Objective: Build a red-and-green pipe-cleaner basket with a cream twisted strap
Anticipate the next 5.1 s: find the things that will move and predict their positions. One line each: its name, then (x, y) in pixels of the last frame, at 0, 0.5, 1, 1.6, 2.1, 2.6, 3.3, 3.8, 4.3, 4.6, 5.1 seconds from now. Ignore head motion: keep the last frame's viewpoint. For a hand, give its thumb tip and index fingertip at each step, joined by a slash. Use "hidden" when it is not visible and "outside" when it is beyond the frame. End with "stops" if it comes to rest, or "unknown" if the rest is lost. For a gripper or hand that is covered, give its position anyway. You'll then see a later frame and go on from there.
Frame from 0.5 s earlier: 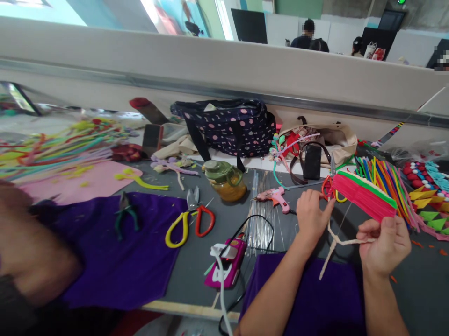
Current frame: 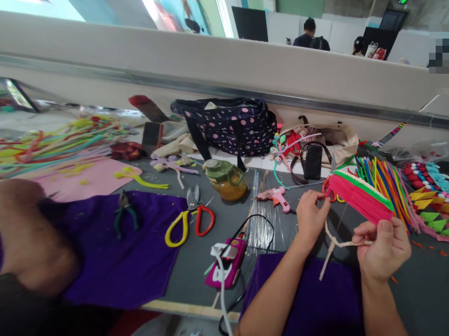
red-and-green pipe-cleaner basket with cream strap: (358, 203) (362, 197) (355, 196) (352, 195) (352, 196) (348, 197) (340, 198) (340, 200) (336, 201) stops
left hand: (327, 199)/(326, 201) (334, 203)/(330, 206) (333, 208)/(327, 213) (324, 195)/(327, 202) (331, 200)/(329, 205) (326, 194)/(332, 198) (323, 192)/(326, 195) (323, 192)/(323, 194) (319, 191)/(321, 194) (319, 190)/(322, 192) (321, 190)/(324, 191)

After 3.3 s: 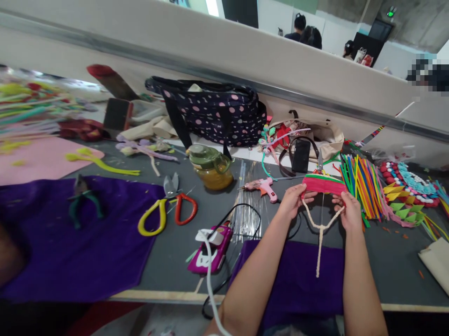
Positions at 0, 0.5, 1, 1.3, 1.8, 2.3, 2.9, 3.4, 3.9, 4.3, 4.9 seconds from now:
red-and-green pipe-cleaner basket with cream strap: (324, 189) (324, 192) (321, 192) (322, 192) (321, 194) (323, 194) (315, 194) (319, 188) (326, 184) (326, 177) (335, 168)
left hand: (309, 184)/(311, 187) (309, 183)/(309, 186) (305, 182)/(307, 185) (306, 181)/(308, 183) (308, 181)/(310, 182) (311, 183)/(312, 184) (303, 181)/(304, 184) (302, 187)/(306, 189) (324, 218)/(319, 214) (327, 211)/(323, 205) (331, 203)/(325, 197)
right hand: (341, 192)/(340, 194) (341, 192)/(341, 197) (340, 193)/(339, 198) (341, 193)/(339, 196) (342, 187)/(340, 188) (339, 186)/(337, 187) (330, 182)/(327, 184) (331, 187)/(330, 185) (335, 188)/(337, 183) (346, 182)/(338, 181) (351, 175)/(347, 173)

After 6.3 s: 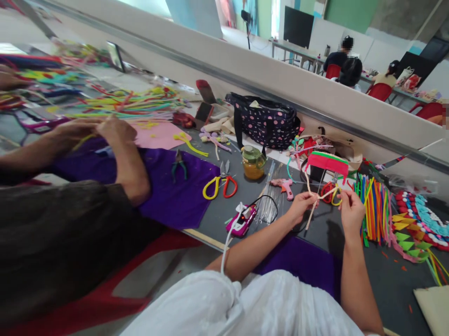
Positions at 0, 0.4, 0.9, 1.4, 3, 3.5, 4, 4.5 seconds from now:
red-and-green pipe-cleaner basket with cream strap: (327, 168) (317, 161) (321, 171) (326, 174) (293, 165) (334, 163) (344, 167) (334, 170)
glass jar of tea with green lid: (253, 163) (253, 163) (253, 163) (253, 163) (253, 163) (257, 159) (261, 155) (261, 155)
left hand: (319, 197)/(319, 197) (316, 193)/(317, 191) (317, 201)/(316, 200) (319, 204)/(318, 203) (303, 196)/(303, 196) unknown
right hand: (342, 193)/(339, 192) (315, 202)/(313, 203) (324, 203)/(322, 203) (326, 191)/(328, 189) (302, 205)/(302, 200) (331, 207)/(330, 202) (338, 207)/(338, 204) (323, 211)/(321, 210)

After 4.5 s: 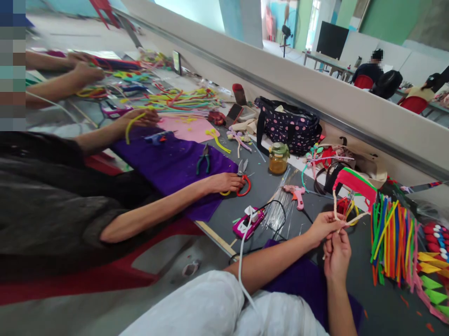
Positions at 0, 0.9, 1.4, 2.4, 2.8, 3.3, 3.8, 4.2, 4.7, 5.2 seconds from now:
red-and-green pipe-cleaner basket with cream strap: (354, 188) (353, 192) (363, 204) (348, 223) (349, 223) (348, 221) (346, 221) (343, 217) (342, 215) (342, 213)
left hand: (346, 224)/(346, 221) (345, 229)/(343, 225) (345, 240)/(343, 238) (338, 209)/(338, 207) (336, 209)/(333, 207) (335, 211)/(331, 208) (337, 206)/(335, 207) (332, 204)/(332, 202) (331, 211)/(328, 205) (329, 205)/(325, 201)
right hand: (336, 232)/(334, 231) (348, 227)/(348, 225) (377, 214)/(381, 206) (363, 224)/(362, 217) (366, 224)/(364, 218) (364, 227)/(365, 219) (363, 218)/(362, 218) (360, 225)/(360, 221) (358, 222)/(360, 220) (360, 218)/(359, 216)

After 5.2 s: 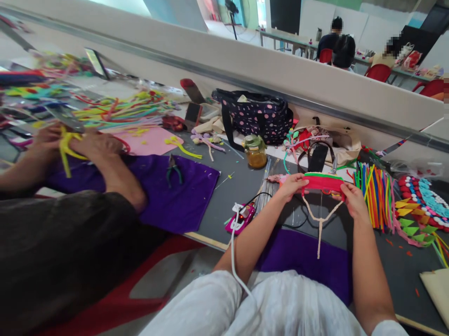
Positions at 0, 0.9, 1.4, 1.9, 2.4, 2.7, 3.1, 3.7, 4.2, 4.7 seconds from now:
red-and-green pipe-cleaner basket with cream strap: (323, 187) (318, 169) (319, 172) (327, 180) (332, 175) (335, 173) (329, 177) (347, 160) (375, 154) (381, 149)
left hand: (310, 183)/(307, 180) (304, 170)/(304, 168) (315, 186)/(315, 175) (316, 197)/(312, 187) (323, 204)/(323, 202) (323, 201)/(323, 201) (322, 200)/(321, 200) (327, 193)/(327, 188) (317, 200)/(318, 199) (317, 201)/(318, 200)
right hand: (340, 187)/(339, 185) (321, 202)/(320, 199) (317, 201)/(318, 199) (324, 205)/(324, 203) (321, 210)/(323, 207) (323, 206)/(323, 204) (344, 196)/(345, 198) (330, 202)/(326, 202) (356, 170)/(354, 171) (363, 157)/(362, 159)

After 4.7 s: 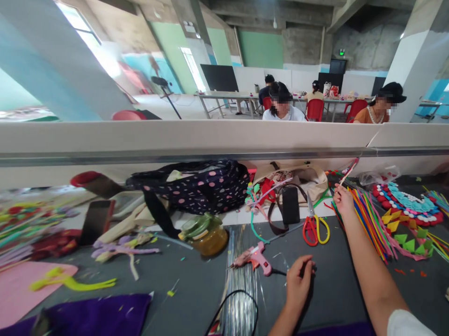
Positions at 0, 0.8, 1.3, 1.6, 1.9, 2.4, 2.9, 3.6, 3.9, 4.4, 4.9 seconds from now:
left hand: (312, 263)/(313, 259) (314, 265)/(318, 262) (316, 266)/(320, 264) (317, 268)/(321, 265) (318, 268)/(322, 266) (318, 267)/(322, 266) (316, 260)/(319, 256) (320, 269)/(320, 261) (326, 271)/(326, 264) (332, 271)/(331, 264) (329, 272)/(328, 266)
right hand: (337, 185)/(337, 185) (341, 173)/(341, 174) unknown

